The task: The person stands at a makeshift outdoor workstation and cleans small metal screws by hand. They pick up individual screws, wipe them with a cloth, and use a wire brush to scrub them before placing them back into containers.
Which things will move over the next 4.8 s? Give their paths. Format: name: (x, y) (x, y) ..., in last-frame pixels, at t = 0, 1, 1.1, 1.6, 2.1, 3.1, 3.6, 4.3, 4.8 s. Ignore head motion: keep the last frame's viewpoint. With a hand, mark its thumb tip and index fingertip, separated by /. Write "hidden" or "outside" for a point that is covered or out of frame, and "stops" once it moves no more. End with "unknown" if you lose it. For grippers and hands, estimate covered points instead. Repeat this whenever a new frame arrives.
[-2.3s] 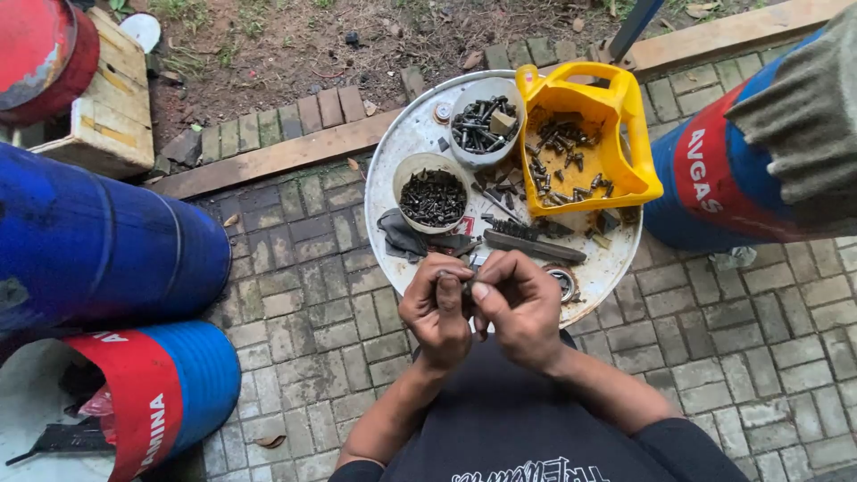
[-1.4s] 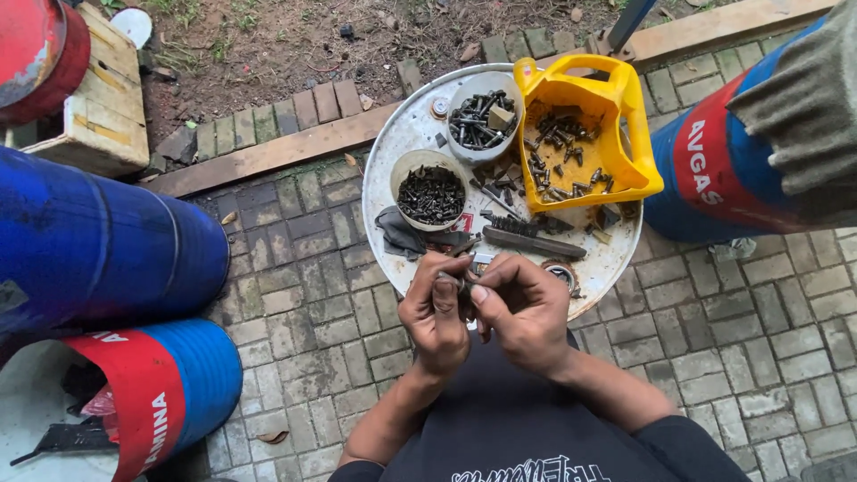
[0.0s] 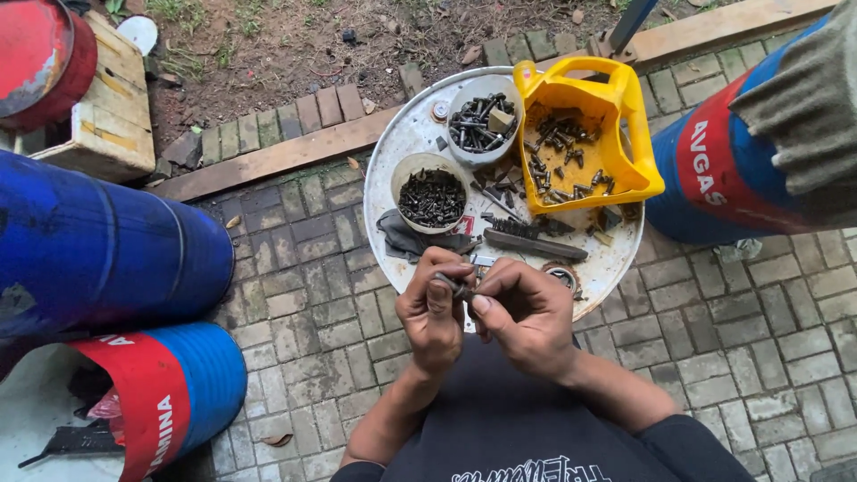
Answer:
left hand: (431, 275)/(470, 268) (440, 284)/(467, 274) (442, 286)/(466, 275) (426, 291)/(464, 273) (414, 291)/(462, 275) (446, 288)/(463, 279) (446, 282)/(460, 272) (446, 284)/(451, 273) (446, 281)/(454, 270)
right hand: (476, 297)/(477, 299) (478, 289)/(482, 294) (478, 285)/(482, 290) (488, 296)/(491, 298) (468, 301)/(470, 304) (481, 294)/(482, 292) (477, 288)/(478, 290) (472, 289)/(474, 282) (469, 285)/(476, 281)

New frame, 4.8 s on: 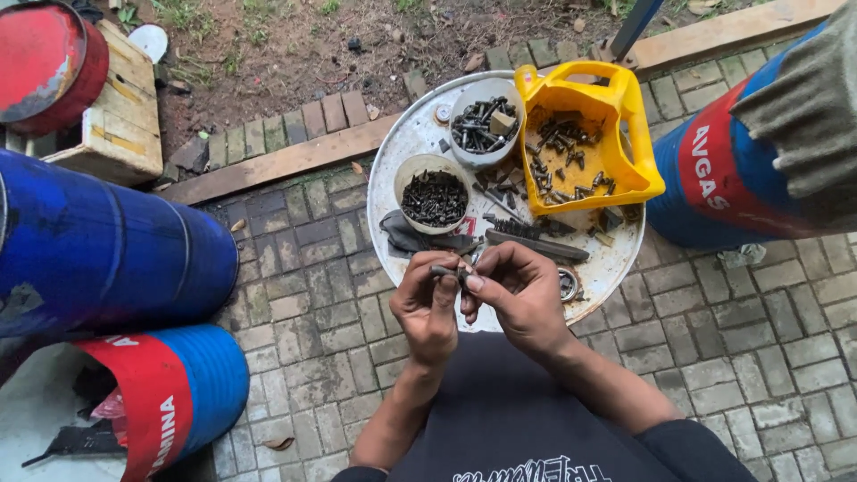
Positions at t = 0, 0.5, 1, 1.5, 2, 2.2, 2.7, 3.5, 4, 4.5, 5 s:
dark metal bolt: (447, 272) (448, 269) (445, 268) (455, 278) (450, 268) (449, 265) (451, 263) (452, 262) (452, 265) (464, 263) (451, 280)
tiny worn sandpaper scrap: (465, 276) (466, 274) (468, 275) (471, 274) (466, 271) (465, 270) (467, 265) (468, 264) (470, 259) (497, 250) (478, 293)
left hand: (446, 273)/(454, 263) (440, 270)/(449, 263) (441, 268)/(454, 262) (458, 278)/(461, 268) (443, 270)/(452, 262) (441, 265)/(452, 260) (444, 263)/(455, 258) (448, 262)/(459, 257) (453, 268)/(459, 259) (460, 262)/(473, 252) (446, 280)/(468, 269)
right hand: (469, 278)/(476, 274) (471, 277)/(484, 275) (476, 278)/(489, 276) (473, 280)/(471, 277) (469, 274)/(470, 279) (470, 272)/(472, 275) (473, 266)/(473, 269) (475, 267)/(475, 272) (477, 264)/(476, 269) (505, 255)/(503, 257) (485, 295)/(484, 298)

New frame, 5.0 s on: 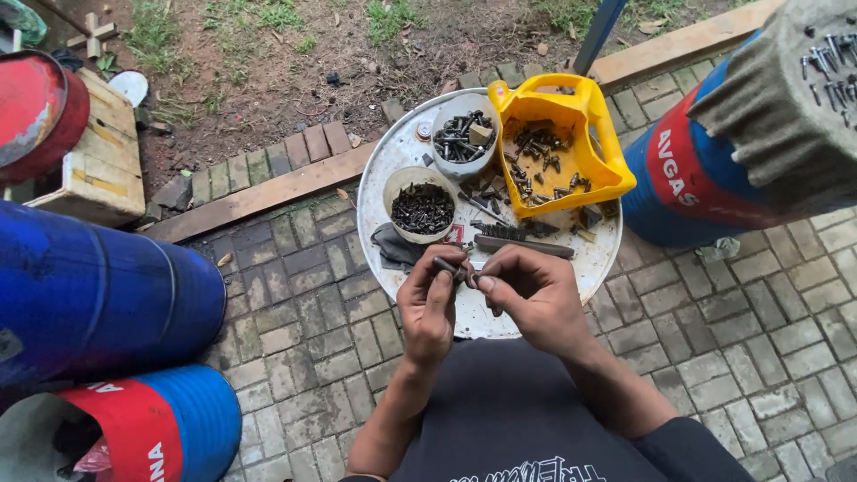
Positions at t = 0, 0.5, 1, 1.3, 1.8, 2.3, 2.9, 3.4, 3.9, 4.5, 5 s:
dark metal bolt: (449, 268) (441, 277) (480, 271) (513, 279) (538, 310) (513, 279) (474, 234) (479, 225) (499, 178) (485, 178) (477, 184)
tiny worn sandpaper scrap: (475, 277) (459, 284) hidden hidden hidden hidden hidden hidden hidden hidden hidden
left hand: (444, 268)/(464, 257) (437, 277)/(456, 272) (479, 273)/(498, 271) (512, 280)/(529, 279) (536, 311)/(551, 313) (506, 280)/(525, 279) (467, 237)/(485, 239) (474, 224)/(489, 229) (497, 172)/(514, 181) (480, 173)/(496, 178) (474, 185)/(484, 185)
right hand: (482, 278)/(481, 282) (467, 284)/(470, 294) (506, 275)/(506, 285) (532, 286)/(530, 289) (561, 312)/(558, 316) (534, 282)/(535, 283) (488, 246)/(486, 251) (492, 232)/(489, 238) (512, 188)/(508, 195) (495, 194)/(493, 201) (490, 191)/(490, 197)

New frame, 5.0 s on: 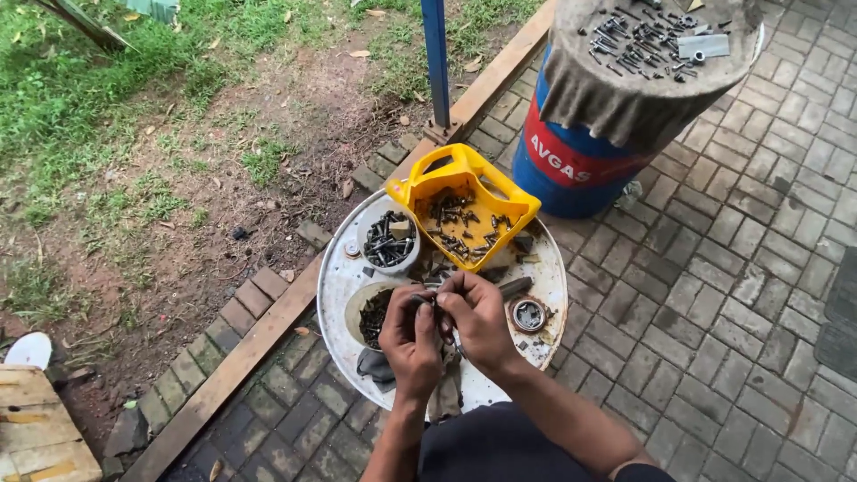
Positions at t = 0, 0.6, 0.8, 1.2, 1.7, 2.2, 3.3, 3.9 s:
right hand: (438, 295)/(441, 300) (435, 302)/(440, 306) (429, 305)/(435, 313) (431, 301)/(438, 306) (431, 305)/(436, 311) (434, 305)/(438, 312) (437, 303)/(437, 308) (444, 313)/(443, 312)

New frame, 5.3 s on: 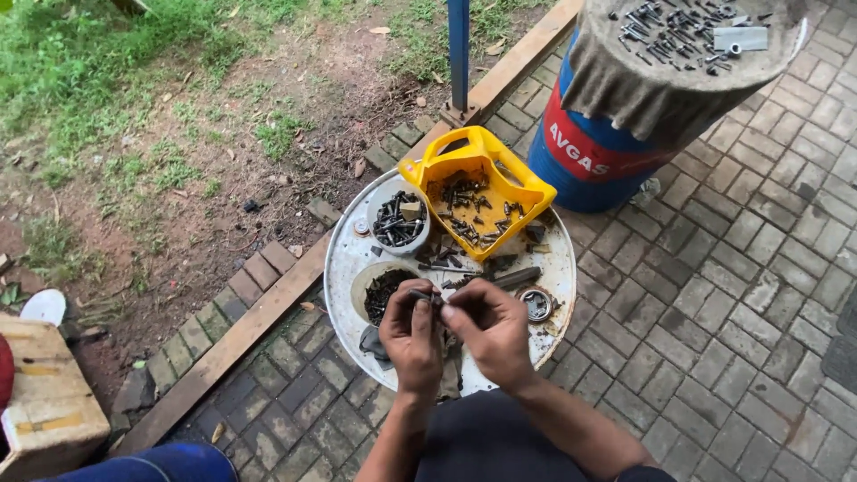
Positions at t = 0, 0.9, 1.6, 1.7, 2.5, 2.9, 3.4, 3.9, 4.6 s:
dark metal bolt: (424, 296) (428, 309) (443, 319) (442, 320) (453, 330) (453, 328) (431, 328) (413, 348) (406, 368)
left hand: (418, 299)/(428, 294) (420, 313)/(434, 301) (439, 320)/(450, 323) (440, 319)/(450, 324) (454, 330)/(463, 313) (457, 333)/(462, 304) (425, 323)/(431, 307) (403, 345)/(406, 339) (408, 379)/(402, 350)
right hand: (444, 306)/(446, 301) (444, 313)/(455, 310) (452, 326)/(460, 333) (448, 329)/(455, 341) (455, 331)/(467, 335) (459, 319)/(472, 334) (467, 301)/(472, 306) (476, 305)/(479, 301) (467, 332)/(462, 317)

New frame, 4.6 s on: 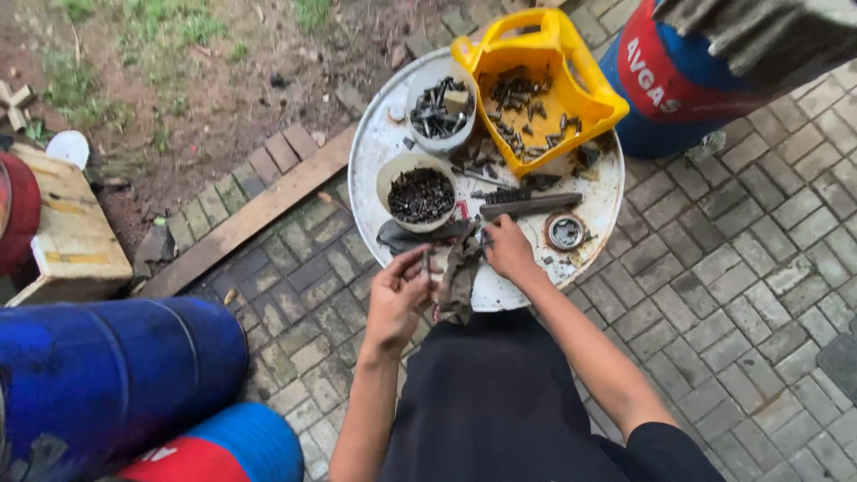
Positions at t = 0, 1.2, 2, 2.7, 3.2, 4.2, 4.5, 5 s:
dark metal bolt: (426, 265) (566, 230) (587, 185) (615, 200) (609, 202) (613, 206) (612, 209) (604, 203)
folded grey sandpaper piece: (483, 238) (631, 205) (588, 182) (616, 193) (622, 204) (637, 202) (640, 207) (615, 196)
left hand: (427, 276)/(425, 247) (593, 259)/(563, 207) (604, 192)/(587, 163) (640, 222)/(612, 177) (642, 227)/(608, 185) (642, 222)/(612, 183) (640, 227)/(610, 187) (621, 214)/(610, 174)
right hand: (488, 248)/(486, 232) (631, 226)/(632, 221) (599, 171)/(575, 205) (630, 192)/(638, 222) (631, 205)/(657, 208) (644, 197)/(668, 214) (646, 202)/(669, 219) (609, 212)/(622, 220)

